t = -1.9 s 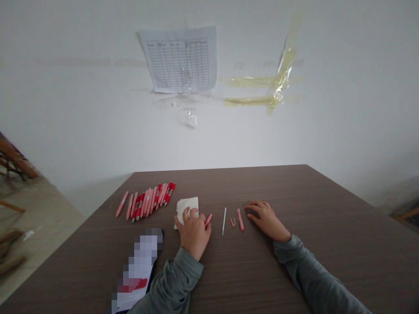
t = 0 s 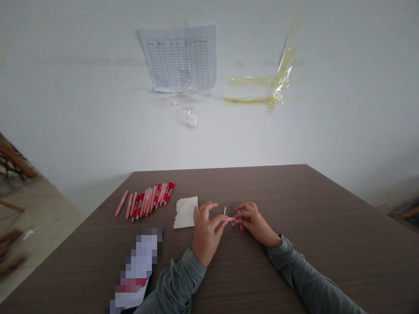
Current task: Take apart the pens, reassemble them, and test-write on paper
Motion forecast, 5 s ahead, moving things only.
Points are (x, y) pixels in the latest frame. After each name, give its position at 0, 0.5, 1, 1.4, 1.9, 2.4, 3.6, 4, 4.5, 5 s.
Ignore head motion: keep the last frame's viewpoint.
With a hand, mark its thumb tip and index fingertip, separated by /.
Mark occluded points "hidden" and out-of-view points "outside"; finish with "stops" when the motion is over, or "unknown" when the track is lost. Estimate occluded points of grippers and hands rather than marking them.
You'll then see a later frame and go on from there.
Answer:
pink tapered pen front barrel: (229, 219) (227, 221) (227, 223) (216, 216) (207, 216) (207, 218) stops
left hand: (225, 220)/(228, 218) (224, 219)/(226, 218) (223, 219)/(224, 219) (214, 213)/(215, 215) (208, 214)/(203, 218) (206, 224)/(204, 225) (208, 224)/(205, 226) (208, 216)/(203, 222) (199, 218)/(196, 208) (199, 219)/(197, 210)
right hand: (236, 219)/(234, 223) (234, 222)/(233, 224) (233, 228)/(231, 227) (233, 230)/(232, 228) (234, 233)/(229, 227) (232, 232)/(229, 228) (220, 226)/(220, 223) (221, 225)/(220, 220) (248, 211)/(242, 201) (250, 214)/(245, 204)

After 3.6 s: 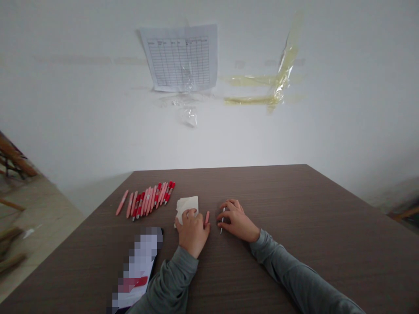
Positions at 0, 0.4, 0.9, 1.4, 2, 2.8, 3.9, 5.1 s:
small pink clicker plunger: hidden hidden (230, 222) (230, 222) (230, 222) hidden hidden (221, 216)
left hand: (207, 223)/(204, 225) (207, 216)/(201, 221) (198, 217)/(195, 207) (197, 219)/(196, 209) (213, 216)/(213, 210) (234, 226)/(232, 225) (230, 225)/(230, 225) (221, 218)/(221, 221)
right hand: (219, 225)/(218, 222) (219, 224)/(218, 219) (246, 210)/(241, 201) (248, 214)/(244, 204) (247, 213)/(243, 204) (249, 213)/(244, 203) (248, 213)/(244, 203) (239, 213)/(235, 210)

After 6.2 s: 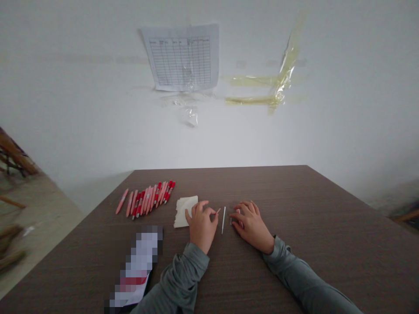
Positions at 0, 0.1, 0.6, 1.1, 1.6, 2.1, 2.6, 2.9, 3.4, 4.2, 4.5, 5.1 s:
small pink clicker plunger: (217, 211) (218, 211) (218, 211) (224, 215) (226, 216) (227, 217) (228, 218) (227, 218) (229, 219) stops
left hand: (216, 213)/(216, 216) (216, 214)/(216, 216) (215, 214)/(216, 215) (220, 216)/(221, 216) (221, 217)/(222, 217) (222, 217)/(223, 217) (223, 219)/(224, 218) (222, 219)/(224, 218) (225, 221)/(227, 220) stops

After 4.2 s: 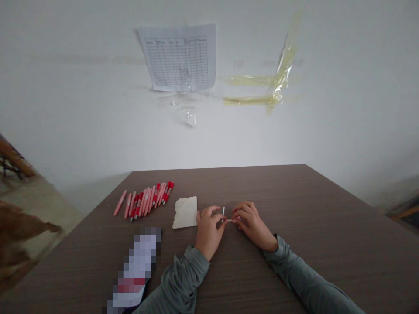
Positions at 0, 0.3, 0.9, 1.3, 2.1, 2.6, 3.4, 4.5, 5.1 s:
right hand: (235, 220)/(232, 220) (235, 219)/(233, 221) (235, 218)/(234, 221) (235, 218)/(233, 219) (244, 214)/(233, 211) (240, 217)/(236, 216) stops

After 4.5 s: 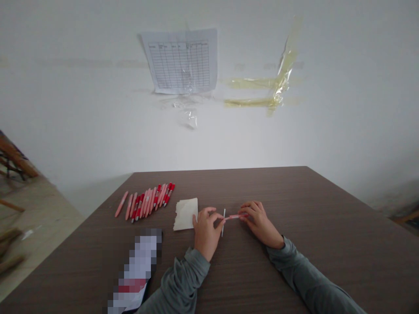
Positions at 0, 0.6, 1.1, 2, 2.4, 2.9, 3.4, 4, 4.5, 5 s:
pink pen rear barrel: (236, 216) (234, 218) (234, 218) (247, 206) (246, 206) (245, 209) (248, 207) (243, 213) stops
right hand: (243, 216)/(238, 214) (241, 217)/(237, 215) (240, 218)/(236, 216) (248, 210)/(247, 209) (248, 210)/(247, 207) (248, 212)/(245, 212) (249, 209)/(248, 208) (247, 215)/(242, 210) (247, 217)/(241, 213) (247, 216)/(242, 210)

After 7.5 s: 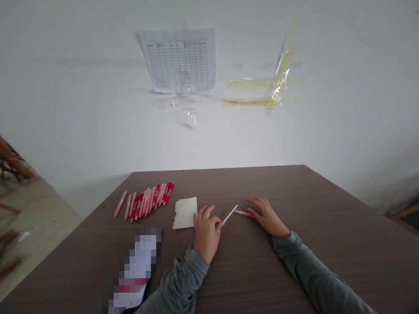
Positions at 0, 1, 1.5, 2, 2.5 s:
white ink refill: (230, 215) (235, 217) (236, 217) (236, 215) (238, 213)
right hand: (249, 209)/(245, 200) (246, 214)/(239, 210) (244, 215)/(238, 212) (245, 214)/(240, 212) (247, 212)/(244, 212)

